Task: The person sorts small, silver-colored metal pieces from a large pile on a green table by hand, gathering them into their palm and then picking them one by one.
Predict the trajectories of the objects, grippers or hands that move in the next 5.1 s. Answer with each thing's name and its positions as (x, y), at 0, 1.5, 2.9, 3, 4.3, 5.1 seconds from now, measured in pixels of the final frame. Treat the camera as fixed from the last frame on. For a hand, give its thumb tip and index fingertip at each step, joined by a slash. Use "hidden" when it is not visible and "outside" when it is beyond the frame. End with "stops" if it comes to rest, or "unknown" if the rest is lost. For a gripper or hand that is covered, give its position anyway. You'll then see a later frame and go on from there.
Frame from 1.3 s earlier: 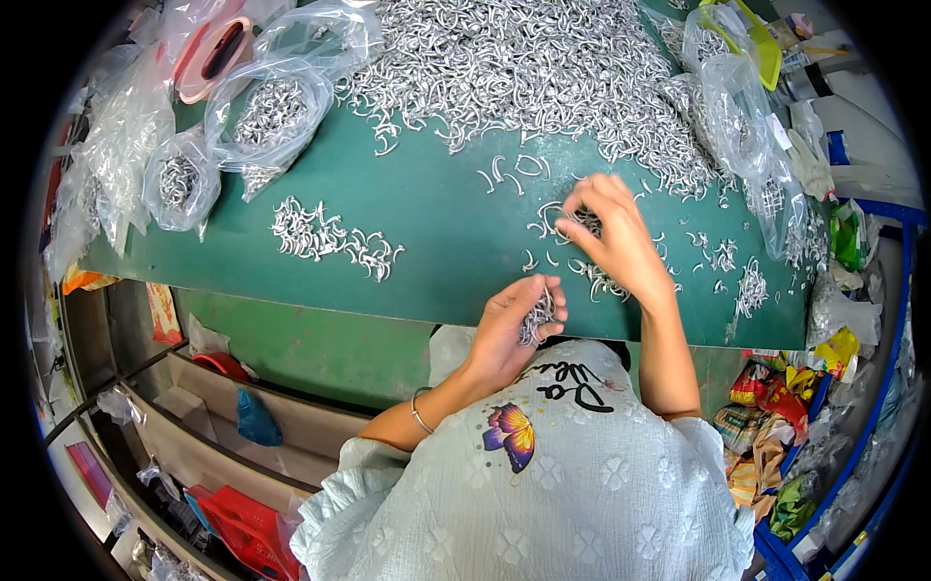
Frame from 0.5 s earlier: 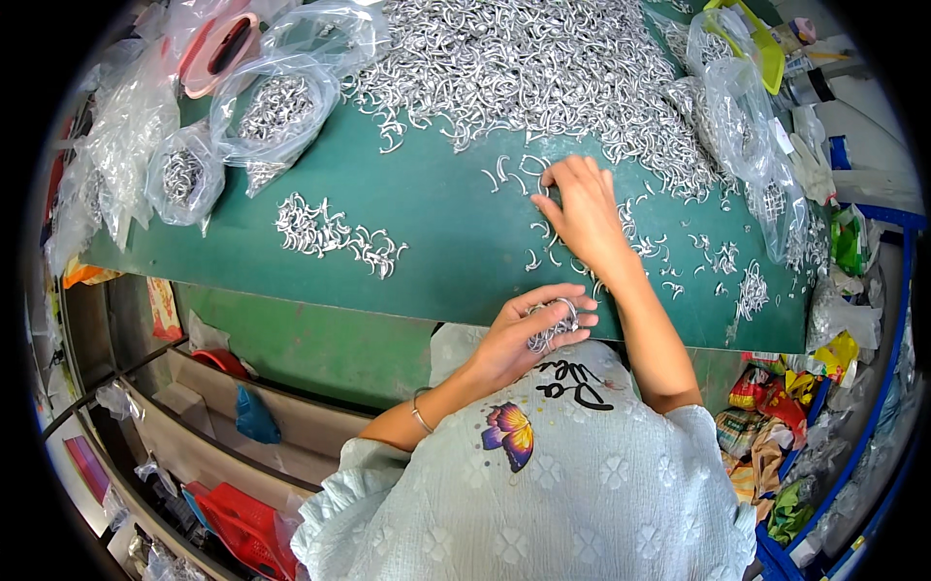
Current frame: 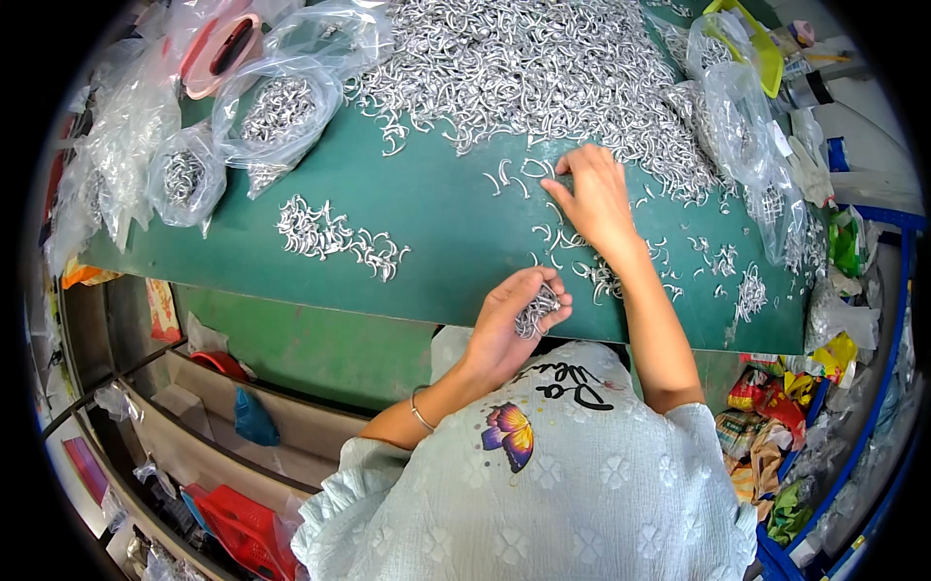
handful of curved silver metal pieces: (537, 309) (517, 301) (504, 285) (506, 285) (525, 312) (528, 315)
left hand: (527, 277)/(551, 271) (514, 264)/(536, 259) (493, 250)/(523, 245) (485, 250)/(517, 247) (521, 269)/(542, 277) (524, 274)/(545, 282)
right hand: (554, 175)/(565, 175) (552, 188)/(564, 179) (527, 239)/(534, 231) (518, 226)/(522, 213) (567, 208)/(574, 198) (536, 206)/(542, 195)

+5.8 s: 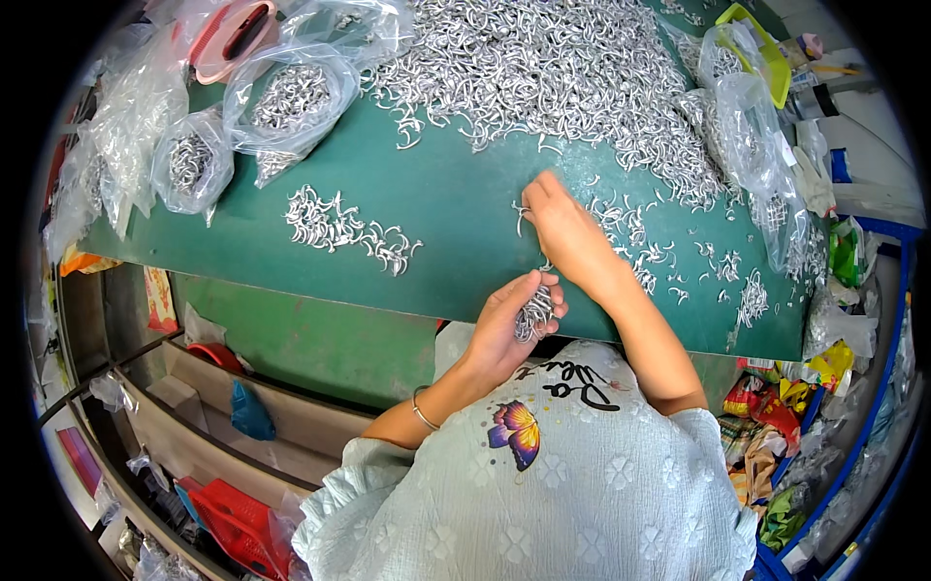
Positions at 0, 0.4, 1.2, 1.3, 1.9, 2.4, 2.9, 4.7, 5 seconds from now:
handful of curved silver metal pieces: (532, 312) (518, 313) (533, 321) (533, 321) (530, 319) (530, 319) (520, 318) (609, 355) (598, 349)
left hand: (531, 272)/(553, 280) (513, 275)/(535, 281) (532, 282)/(550, 289) (531, 280)/(549, 287) (527, 281)/(546, 287) (529, 280)/(547, 288) (516, 281)/(536, 286) (616, 320)/(627, 332) (603, 315)/(619, 330)
right hand: (534, 216)/(531, 202) (518, 219)/(518, 207) (541, 209)/(543, 201) (539, 212)/(543, 200) (582, 169)/(592, 197) (538, 198)/(550, 197) (509, 197)/(530, 189) (684, 289)/(701, 270) (656, 275)/(669, 263)

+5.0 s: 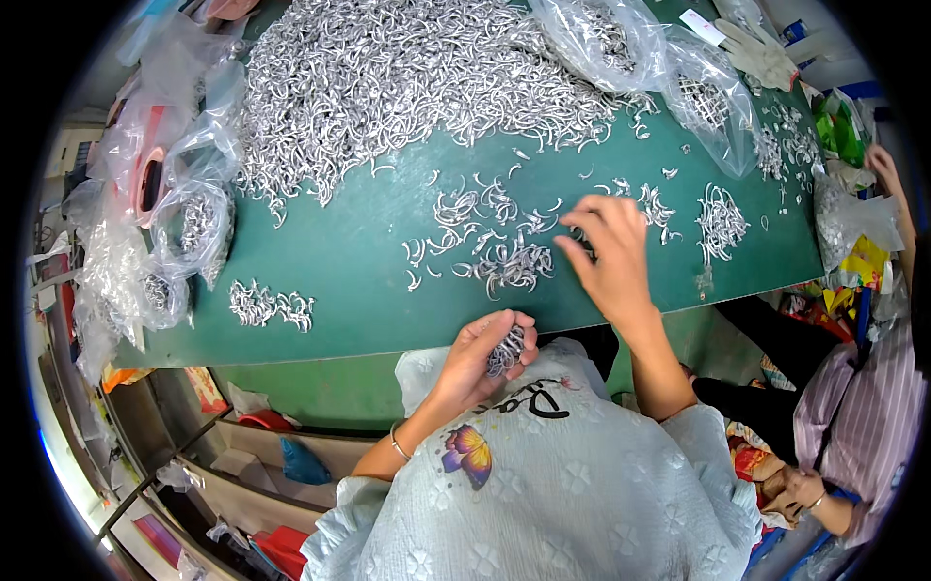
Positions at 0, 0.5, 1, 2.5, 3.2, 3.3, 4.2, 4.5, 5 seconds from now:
handful of curved silver metal pieces: (505, 350) (498, 321) (482, 333) (476, 330) (482, 325) (481, 326) (476, 309) (482, 312) (481, 326)
left hand: (501, 312)/(527, 322) (485, 280)/(514, 281) (485, 301)/(506, 300) (482, 309)/(495, 296) (469, 292)/(502, 294) (470, 289)/(502, 290) (463, 276)/(491, 262) (472, 279)/(491, 269) (464, 281)/(493, 298)
right hand: (564, 244)/(570, 225) (519, 286)/(519, 264) (557, 214)/(557, 200) (567, 177)/(564, 164) (513, 221)/(514, 209) (518, 219)/(520, 210) (507, 291)/(501, 271) (509, 295)/(508, 282) (520, 216)/(529, 208)

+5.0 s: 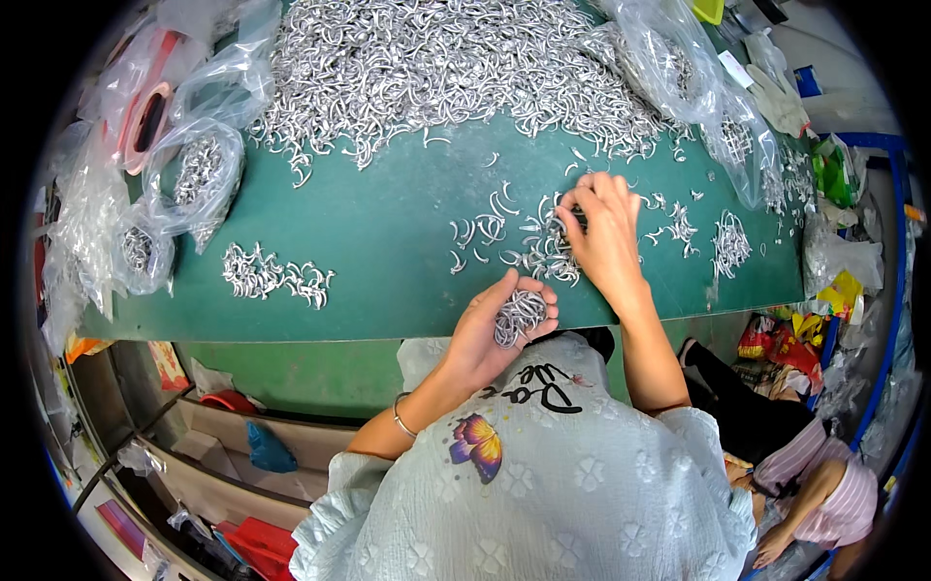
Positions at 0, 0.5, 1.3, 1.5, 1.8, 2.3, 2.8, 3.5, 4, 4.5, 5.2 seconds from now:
handful of curved silver metal pieces: (518, 317) (523, 303) (517, 325) (515, 330) (520, 333) (512, 335) stops
left hand: (503, 269)/(534, 289) (518, 270)/(543, 266) (521, 301)/(535, 309) (512, 289)/(535, 311) (517, 295)/(541, 317) (512, 298)/(535, 320) stops
right hand: (562, 212)/(572, 206) (559, 227)/(572, 220) (540, 197)/(545, 190) (540, 192)/(533, 184) (517, 212)/(515, 205) (522, 241)/(525, 230) (520, 235)/(521, 225) (507, 203)/(512, 190) (590, 192)/(563, 190) (516, 209)/(524, 203) (575, 181)/(573, 177)

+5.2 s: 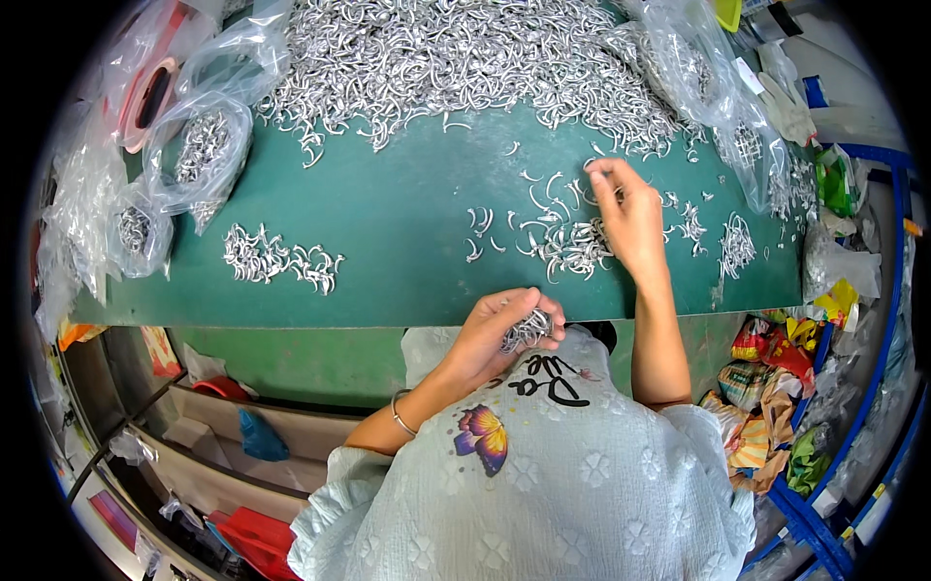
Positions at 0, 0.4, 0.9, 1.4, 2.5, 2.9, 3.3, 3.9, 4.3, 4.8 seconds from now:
handful of curved silver metal pieces: (527, 327) (518, 326) (518, 325) (517, 333) (517, 324) (504, 319) (521, 294) (533, 305) (536, 305) (528, 321)
left hand: (528, 288)/(547, 312) (516, 281)/(533, 306) (514, 282)/(531, 304) (517, 293)/(533, 315) (514, 282)/(540, 300) (496, 276)/(517, 293) (510, 252)/(542, 255) (529, 265)/(548, 275) (532, 277)/(552, 278) (513, 267)/(548, 300)
right hand: (592, 175)/(589, 171) (711, 222)/(720, 191) (664, 229)/(681, 203) (570, 230)/(571, 222) (633, 207)/(638, 190) (590, 210)/(601, 205) (563, 288)/(562, 267) (606, 213)/(612, 204) (620, 211)/(626, 207) (598, 219)/(601, 213)

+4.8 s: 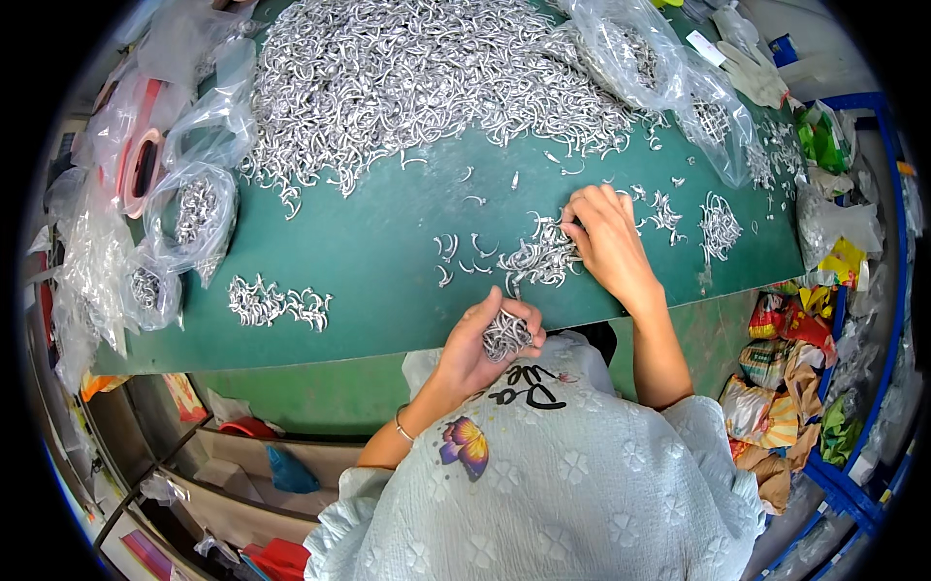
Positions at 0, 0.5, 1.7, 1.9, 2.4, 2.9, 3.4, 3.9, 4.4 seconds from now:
left hand: (485, 286)/(521, 313) (501, 281)/(532, 284) (509, 319)/(527, 310) (514, 319)/(530, 309) (491, 288)/(518, 276) (499, 305)/(518, 298) (480, 285)/(521, 285) (492, 302)/(515, 312) (506, 302)/(528, 287)
right hand: (567, 227)/(568, 220) (546, 291)/(535, 257) (594, 218)/(593, 208) (558, 240)/(559, 224) (544, 301)/(549, 291) (540, 247)/(543, 240) (547, 264)/(548, 253) (539, 260)/(543, 245) (581, 187)/(585, 180)

